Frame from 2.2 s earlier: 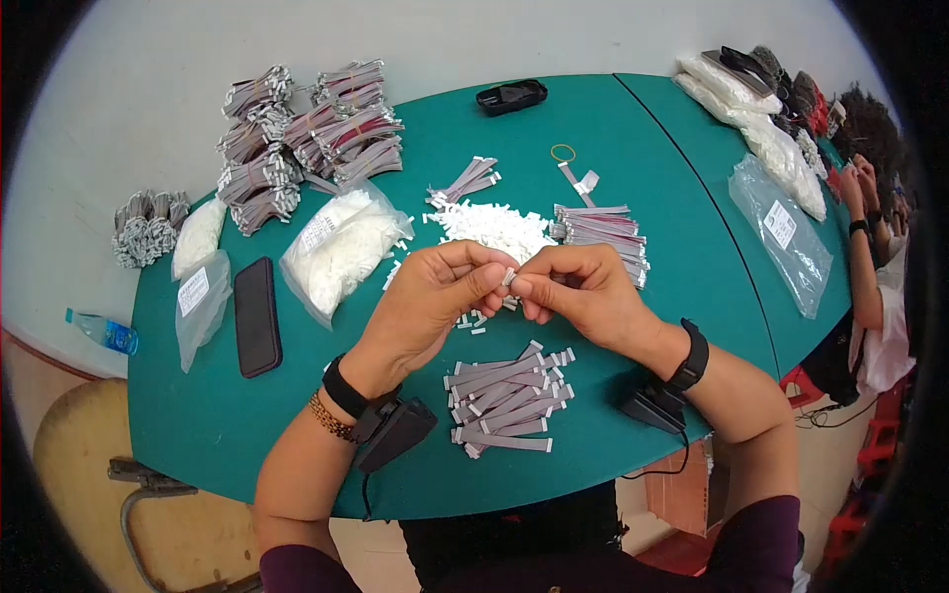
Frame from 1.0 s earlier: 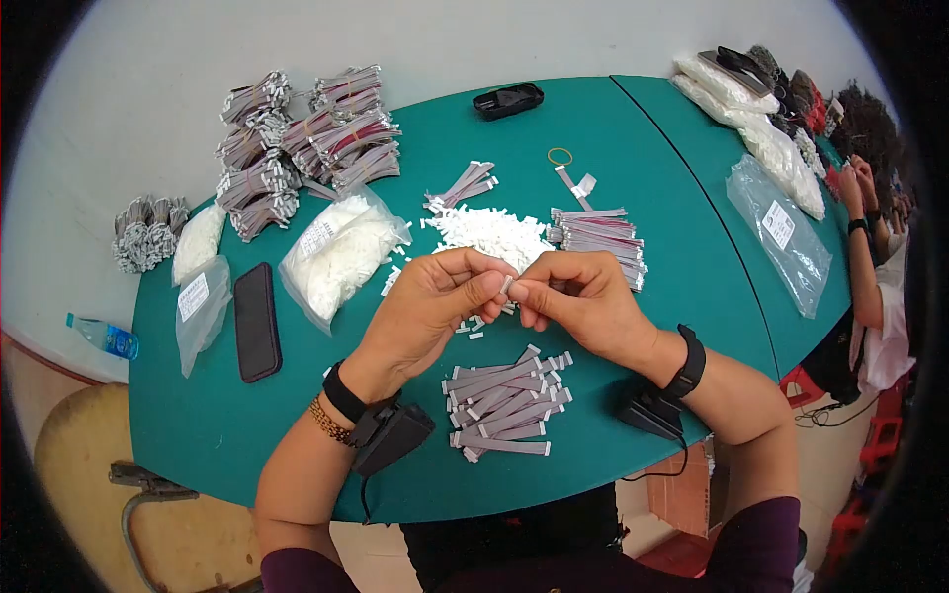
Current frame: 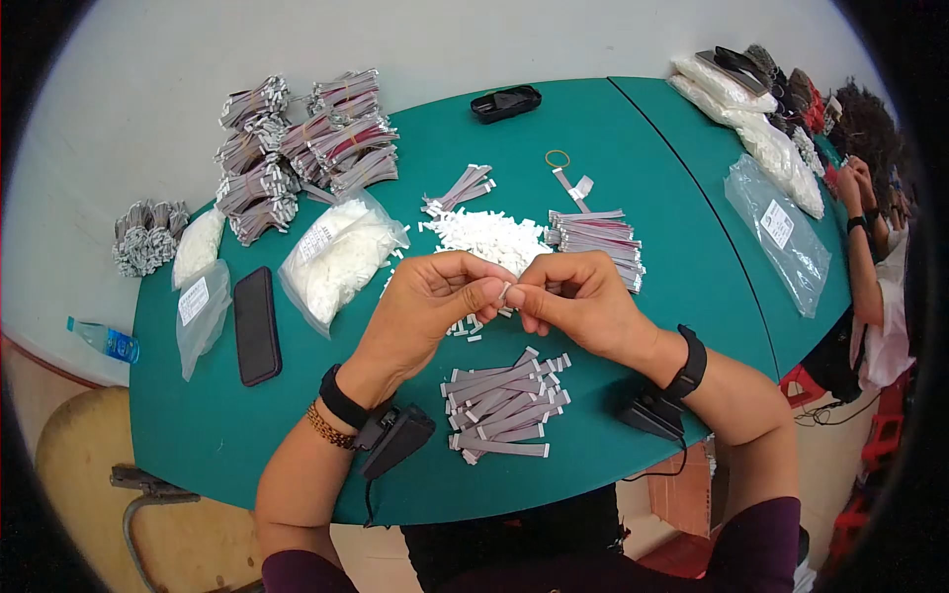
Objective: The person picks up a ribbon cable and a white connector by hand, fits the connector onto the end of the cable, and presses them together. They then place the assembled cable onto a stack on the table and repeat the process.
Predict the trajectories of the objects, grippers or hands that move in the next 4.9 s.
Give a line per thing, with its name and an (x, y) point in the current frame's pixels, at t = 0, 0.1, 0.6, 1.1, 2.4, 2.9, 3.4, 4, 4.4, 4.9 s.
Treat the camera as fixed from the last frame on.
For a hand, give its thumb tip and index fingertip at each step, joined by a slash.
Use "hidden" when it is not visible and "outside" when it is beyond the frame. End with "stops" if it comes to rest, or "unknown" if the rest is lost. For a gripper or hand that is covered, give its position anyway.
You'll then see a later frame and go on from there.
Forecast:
grey ribbon cable: (513, 294) (515, 294) (513, 289) (514, 282) hidden (500, 292) (508, 289) (487, 281) (479, 353) (473, 366)
small white connector: (504, 291) (505, 291) (506, 286) (505, 279) hidden (500, 290) (499, 288) (470, 341) (453, 372) (432, 388)
left hand: (498, 284)/(507, 280) (499, 285)/(507, 280) (500, 282)/(505, 276) (497, 266)/(508, 272) (507, 284)/(491, 319) (494, 273)/(486, 311) (496, 268)/(494, 305) (480, 283)/(468, 305) (453, 360)/(430, 368) (478, 322)/(473, 317)
right hand: (513, 295)/(520, 312) (513, 295)/(520, 312) (516, 293)/(521, 313) (517, 284)/(519, 306) (509, 306)/(517, 333) (508, 295)/(509, 319) (514, 288)/(520, 314) (509, 298)/(516, 322) (525, 357)/(533, 365) (538, 262)/(561, 274)

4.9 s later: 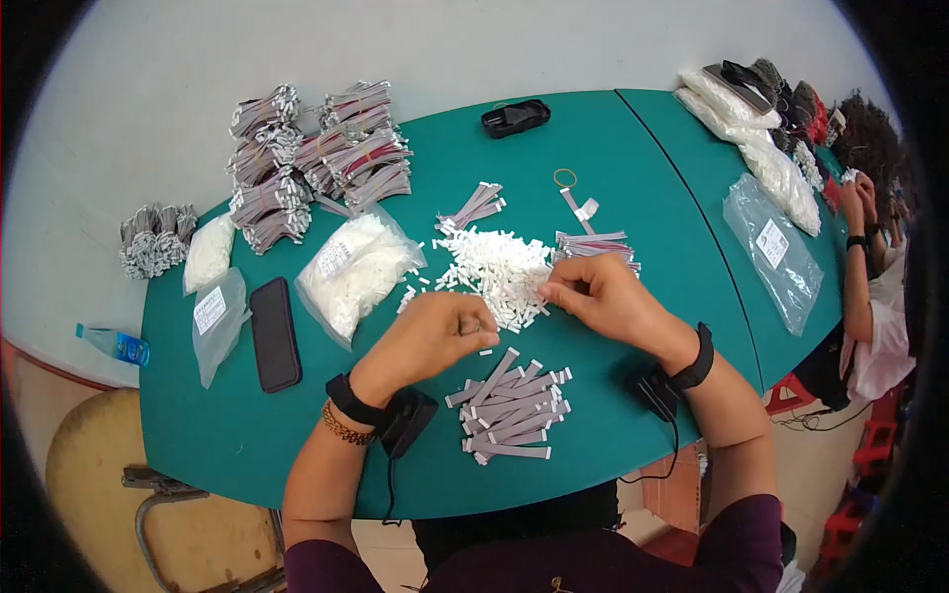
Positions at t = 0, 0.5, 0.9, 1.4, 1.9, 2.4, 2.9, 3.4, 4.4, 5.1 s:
grey ribbon cable: hidden hidden hidden hidden (591, 252) (569, 289) (531, 322) (527, 330) (534, 332) (546, 328)
left hand: (491, 342)/(486, 337) (508, 377)/(508, 367) (493, 331)/(492, 311) (489, 319)/(488, 305) (490, 319)/(486, 305) (502, 303)/(499, 291) (509, 306)/(510, 299) (516, 310)/(517, 303) (519, 310)/(522, 301) (494, 287)/(522, 294)
right hand: (546, 290)/(567, 300) (579, 271)/(590, 269) (590, 281)/(596, 268) (600, 261)/(603, 255) (601, 244)/(606, 242) (567, 266)/(570, 275) (527, 315)/(521, 324) (523, 318)/(515, 332) (526, 319)/(526, 339) (532, 308)/(528, 324)

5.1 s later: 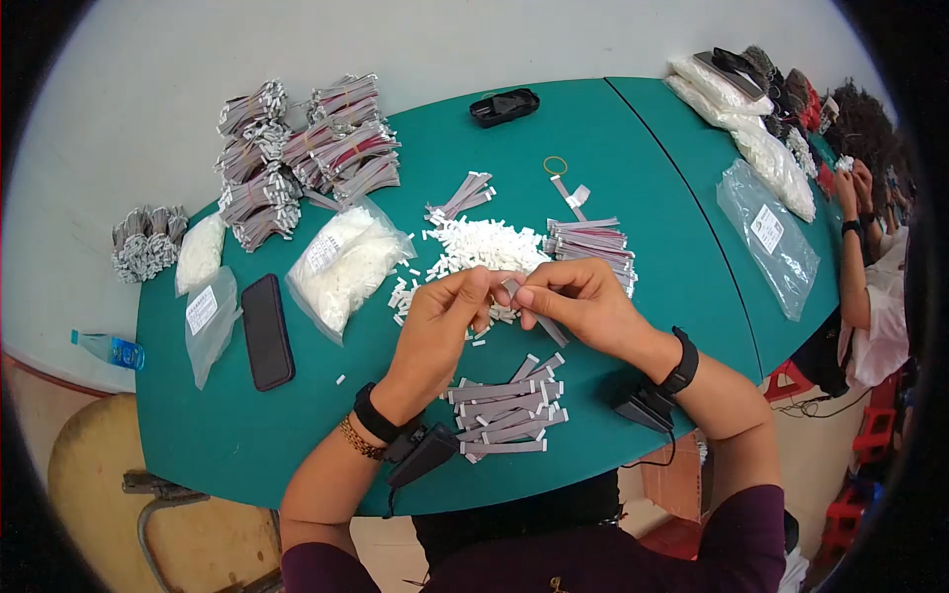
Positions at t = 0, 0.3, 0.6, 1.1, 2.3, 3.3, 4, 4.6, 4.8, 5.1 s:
grey ribbon cable: (538, 316) (539, 316) (535, 321) (516, 295) (513, 293) (517, 289) (513, 291) stops
left hand: (484, 275)/(513, 282) (499, 283)/(515, 286) (503, 289)/(510, 287) (508, 288)/(511, 287) (490, 288)/(494, 283) (486, 286)/(504, 275) (496, 291)/(502, 277) (491, 286)/(496, 278) (487, 285)/(495, 277) (492, 291)/(503, 280)

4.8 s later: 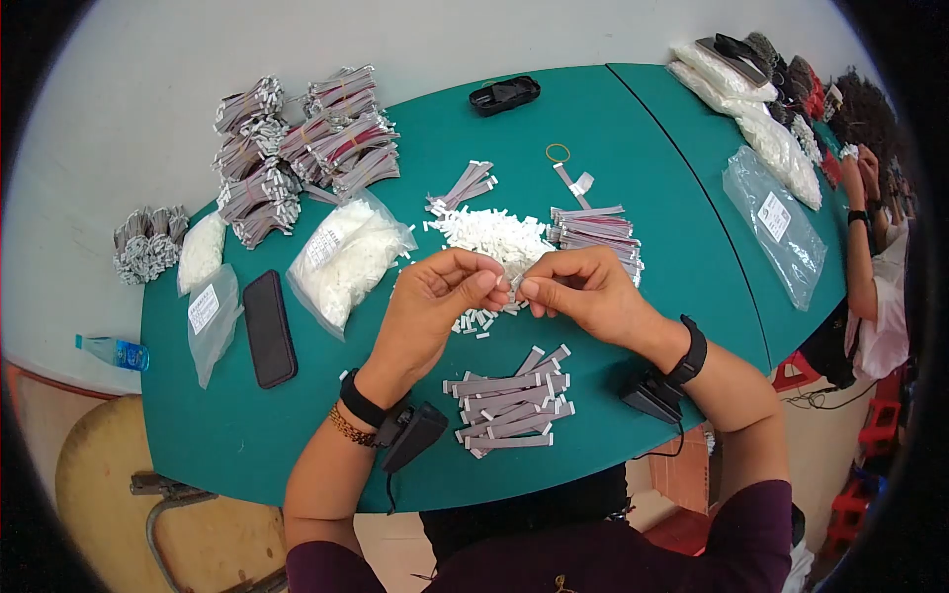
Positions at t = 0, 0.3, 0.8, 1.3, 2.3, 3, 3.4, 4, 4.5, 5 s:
grey ribbon cable: (517, 282) (516, 288) (515, 290) (517, 292) stops
small white connector: (498, 280) (502, 283) (505, 286) (506, 289) (509, 293) stops
left hand: (489, 276)/(497, 268) (494, 282)/(505, 271) (498, 284)/(510, 274) (500, 286)/(510, 279) (502, 290)/(513, 285) (502, 292)/(512, 288) (504, 292)/(510, 288) (510, 297)/(514, 290) (510, 297)/(514, 286) (504, 286)/(500, 310)
right hand: (527, 289)/(520, 299) (525, 297)/(516, 303) (524, 300)/(516, 307) (524, 297)/(518, 305) (523, 303)/(519, 313) (524, 303)/(520, 314) (524, 304)/(522, 315) stops

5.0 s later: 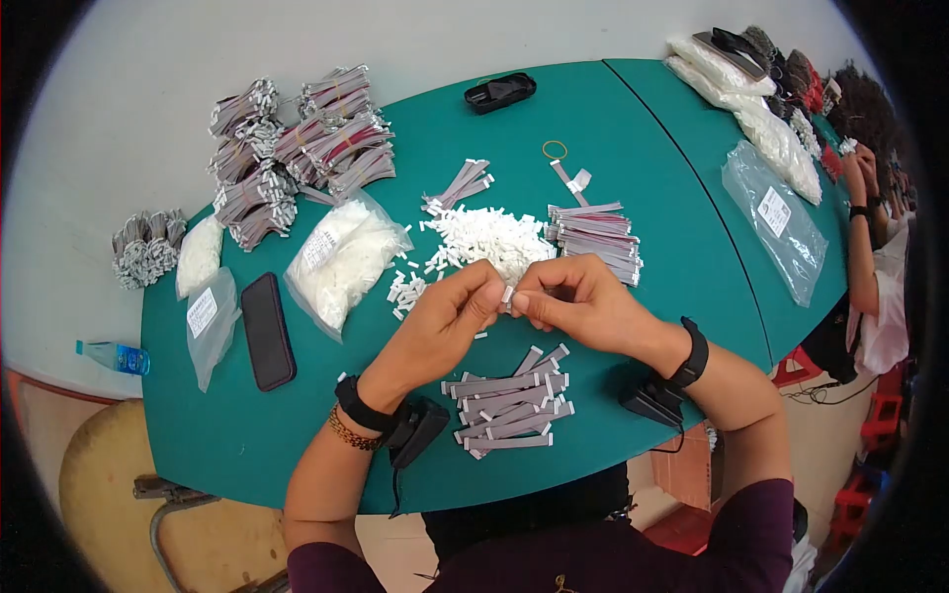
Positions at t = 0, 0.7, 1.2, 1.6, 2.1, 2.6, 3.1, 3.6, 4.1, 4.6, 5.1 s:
grey ribbon cable: (513, 299) (509, 298) (507, 297) (510, 291) (529, 275) (536, 284) (523, 308) (522, 307) (525, 313) stops
small white connector: (507, 295) (502, 295) (498, 294) (509, 300) (524, 308) (539, 316) (531, 338) (527, 335) (536, 340) stops
left hand: (500, 287)/(496, 311) (509, 297)/(499, 323) (495, 282)/(492, 311) (500, 290)/(496, 296) (522, 308)/(511, 312) (519, 292)/(514, 279) (503, 283)/(507, 283) (506, 282)/(510, 283) (509, 289)/(513, 284) (509, 291)/(511, 287) (505, 284)/(511, 281)
right hand: (519, 303)/(523, 319) (518, 313)/(528, 329) (518, 296)/(518, 316) (524, 282)/(527, 292) (540, 248)/(524, 249) (536, 261)/(525, 282) (518, 290)/(516, 314) (518, 291)/(514, 313) (517, 297)/(512, 315) stops

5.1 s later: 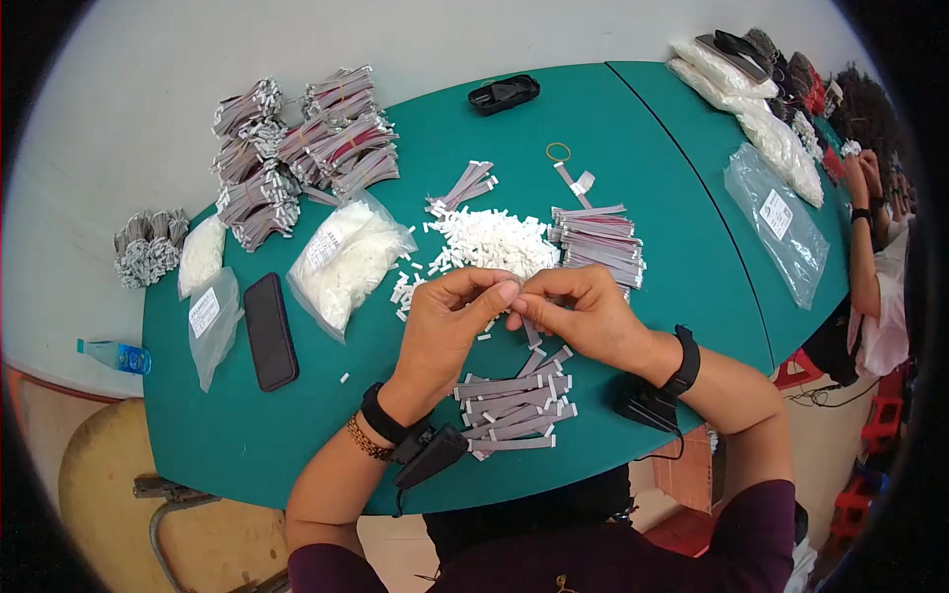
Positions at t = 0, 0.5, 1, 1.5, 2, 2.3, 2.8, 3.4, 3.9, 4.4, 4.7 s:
grey ribbon cable: (528, 317) (530, 320) (538, 314) (543, 308) (538, 311) (537, 311) (540, 314) (537, 318) (518, 297) stops
small white connector: (535, 345) (542, 347) (557, 340) (567, 339) (559, 346) (555, 346) (560, 345) (559, 343) hidden hidden hidden
right hand: (519, 302)/(517, 318) (520, 305)/(518, 322) (523, 295)/(518, 309) (528, 285)/(524, 303) (525, 289)/(519, 306) stops

